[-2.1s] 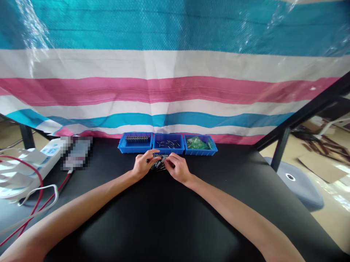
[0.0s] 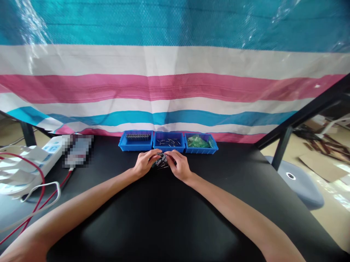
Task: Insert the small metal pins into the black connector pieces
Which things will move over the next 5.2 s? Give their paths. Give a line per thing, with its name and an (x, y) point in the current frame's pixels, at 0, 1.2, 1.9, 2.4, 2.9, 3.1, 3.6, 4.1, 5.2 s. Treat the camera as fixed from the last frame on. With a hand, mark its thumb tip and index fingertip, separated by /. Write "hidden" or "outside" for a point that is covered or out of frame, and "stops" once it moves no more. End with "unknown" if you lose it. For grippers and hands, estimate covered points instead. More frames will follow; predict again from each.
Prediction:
right hand: (168, 158)/(164, 155) (174, 149)/(170, 148) (157, 166)/(160, 159) (158, 164)/(160, 160) (164, 159)/(164, 152) stops

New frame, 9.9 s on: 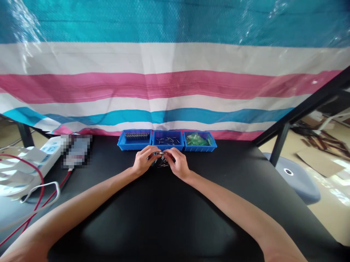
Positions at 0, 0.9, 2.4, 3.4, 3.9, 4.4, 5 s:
black connector piece: (161, 153) (160, 153) (136, 127) (146, 134) hidden hidden hidden
left hand: (160, 155)/(161, 152) (157, 154)/(160, 149) (147, 126)/(148, 123) (147, 135)/(149, 134) (156, 142)/(155, 142) (163, 155)/(161, 157) (161, 153)/(164, 151)
right hand: (166, 155)/(163, 153) (165, 157)/(162, 153) (167, 155)/(164, 156) (167, 155)/(163, 157) (170, 149)/(169, 152) (178, 164)/(178, 166) (170, 154)/(168, 154)

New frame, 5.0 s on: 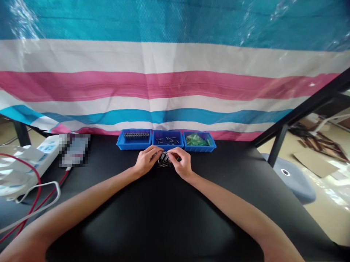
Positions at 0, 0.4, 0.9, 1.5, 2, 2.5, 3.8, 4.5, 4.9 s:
right hand: (169, 154)/(168, 155) (168, 154)/(166, 157) (165, 155)/(165, 160) (166, 154)/(168, 162) (166, 155)/(166, 156) (166, 156)/(164, 154) (166, 155)/(165, 158) (167, 155)/(166, 158) (167, 155)/(165, 155)

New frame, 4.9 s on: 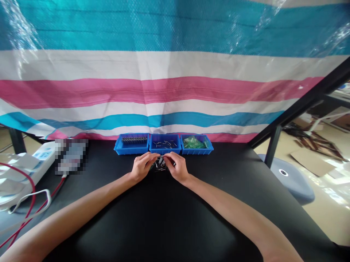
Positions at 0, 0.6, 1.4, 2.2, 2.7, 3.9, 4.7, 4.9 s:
right hand: (165, 158)/(162, 159) (165, 159)/(162, 160) (164, 159)/(164, 163) (163, 162)/(160, 161) (161, 163)/(159, 163) (165, 159)/(160, 158) (161, 164)/(158, 164) (159, 166)/(158, 167)

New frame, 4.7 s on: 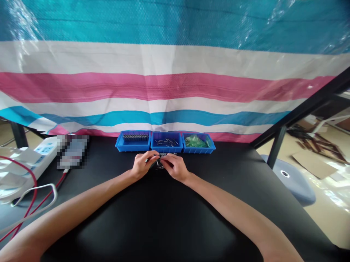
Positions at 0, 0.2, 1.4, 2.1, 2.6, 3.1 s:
right hand: (162, 162)/(160, 162) (161, 164)/(160, 165) (161, 166)/(160, 167) (164, 161)/(162, 163) (167, 156)/(164, 156) (167, 157)/(163, 158)

